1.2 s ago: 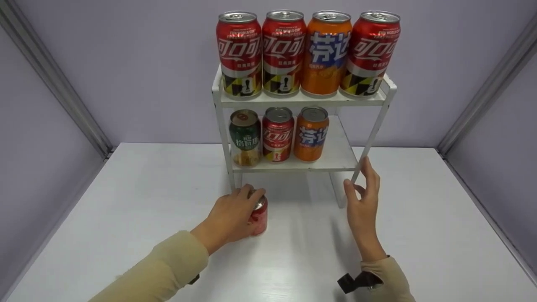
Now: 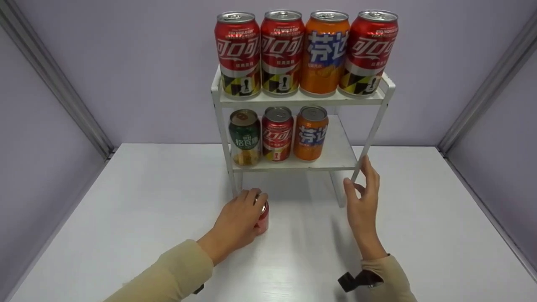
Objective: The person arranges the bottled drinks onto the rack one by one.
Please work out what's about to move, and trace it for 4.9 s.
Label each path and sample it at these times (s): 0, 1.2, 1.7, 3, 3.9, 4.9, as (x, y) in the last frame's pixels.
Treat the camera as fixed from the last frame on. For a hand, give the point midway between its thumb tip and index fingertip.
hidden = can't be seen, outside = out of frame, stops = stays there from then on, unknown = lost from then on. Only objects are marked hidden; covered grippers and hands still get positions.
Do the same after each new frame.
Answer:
red Coca-Cola can: (259, 216) (284, 205) (302, 187) (346, 141) (347, 138) (344, 137)
left hand: (265, 210) (287, 203) (308, 186) (355, 139) (353, 127) (344, 123)

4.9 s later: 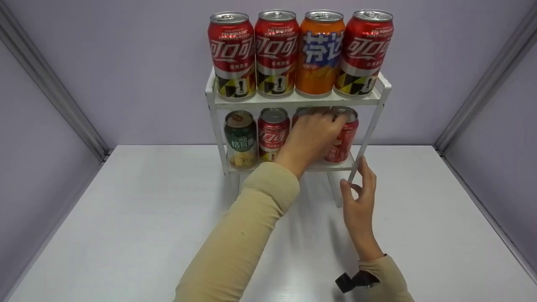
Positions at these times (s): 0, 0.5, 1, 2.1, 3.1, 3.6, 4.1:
left hand: (340, 123) (343, 122) (341, 122) (344, 125) (349, 119) (355, 118) (355, 122)

